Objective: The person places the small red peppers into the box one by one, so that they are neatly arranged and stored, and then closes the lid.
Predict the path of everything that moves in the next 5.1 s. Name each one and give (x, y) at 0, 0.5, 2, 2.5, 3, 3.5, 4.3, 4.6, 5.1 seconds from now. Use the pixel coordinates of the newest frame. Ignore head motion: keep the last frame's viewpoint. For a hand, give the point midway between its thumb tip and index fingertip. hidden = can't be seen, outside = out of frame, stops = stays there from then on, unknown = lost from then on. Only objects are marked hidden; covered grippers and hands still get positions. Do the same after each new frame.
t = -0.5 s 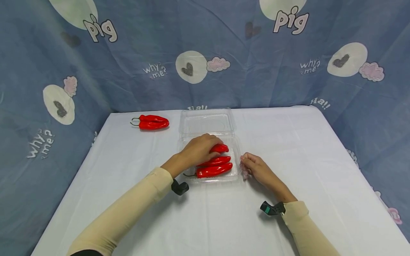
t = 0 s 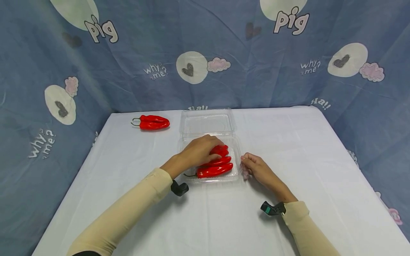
small red pepper: (154, 126) (154, 126) hidden (158, 125) (157, 126) (156, 128) (157, 134) (157, 137) (156, 138)
left hand: (216, 152) (215, 150) (168, 126) (155, 124) (152, 128) (152, 131) (151, 137) stops

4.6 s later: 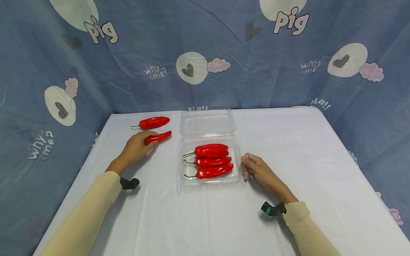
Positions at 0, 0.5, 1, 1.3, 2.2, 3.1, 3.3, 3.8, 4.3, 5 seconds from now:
small red pepper: (157, 138) (156, 139) (159, 140) (163, 139) (193, 145) (215, 160) stops
left hand: (152, 139) (151, 141) (155, 142) (160, 142) (188, 148) (208, 161) stops

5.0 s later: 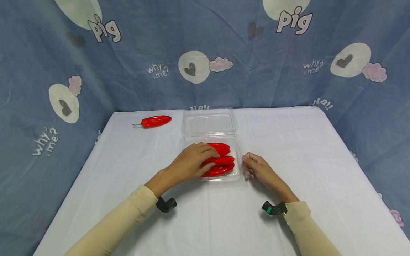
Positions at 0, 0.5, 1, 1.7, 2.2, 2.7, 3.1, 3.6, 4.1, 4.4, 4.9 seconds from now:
small red pepper: (156, 122) (156, 122) (156, 122) (156, 122) (160, 121) (159, 120) (160, 120) (160, 123) (158, 128) (159, 129) (164, 133)
left hand: (210, 161) (203, 151) (186, 139) (167, 127) (160, 122) (155, 120) (156, 121) (156, 124) (153, 129) (153, 131) (160, 134)

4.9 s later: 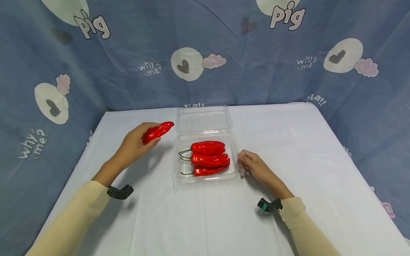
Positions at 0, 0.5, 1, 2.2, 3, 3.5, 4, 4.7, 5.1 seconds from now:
small red pepper: (157, 132) (173, 141) (193, 155) (213, 168) stops
left hand: (153, 134) (169, 143) (189, 157) (211, 170) (211, 169) (204, 152) (176, 120) (171, 123) (173, 124)
right hand: (233, 160) (233, 160) (233, 160) (233, 160) (232, 160) (233, 160) (234, 160) (236, 174) (236, 175)

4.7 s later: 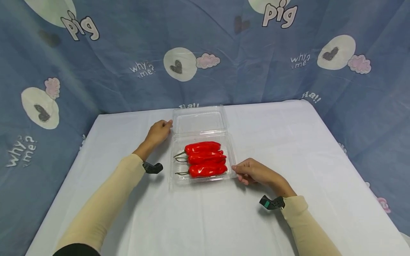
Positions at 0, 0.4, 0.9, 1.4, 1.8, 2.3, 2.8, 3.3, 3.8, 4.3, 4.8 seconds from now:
clear plastic clamshell box: (201, 145) (202, 145) (201, 141) (199, 143) (202, 153) (203, 155) stops
left hand: (165, 125) (167, 125) (164, 119) (159, 128) (158, 144) (160, 151) (160, 152) (159, 152) (158, 171) (166, 186) (166, 187)

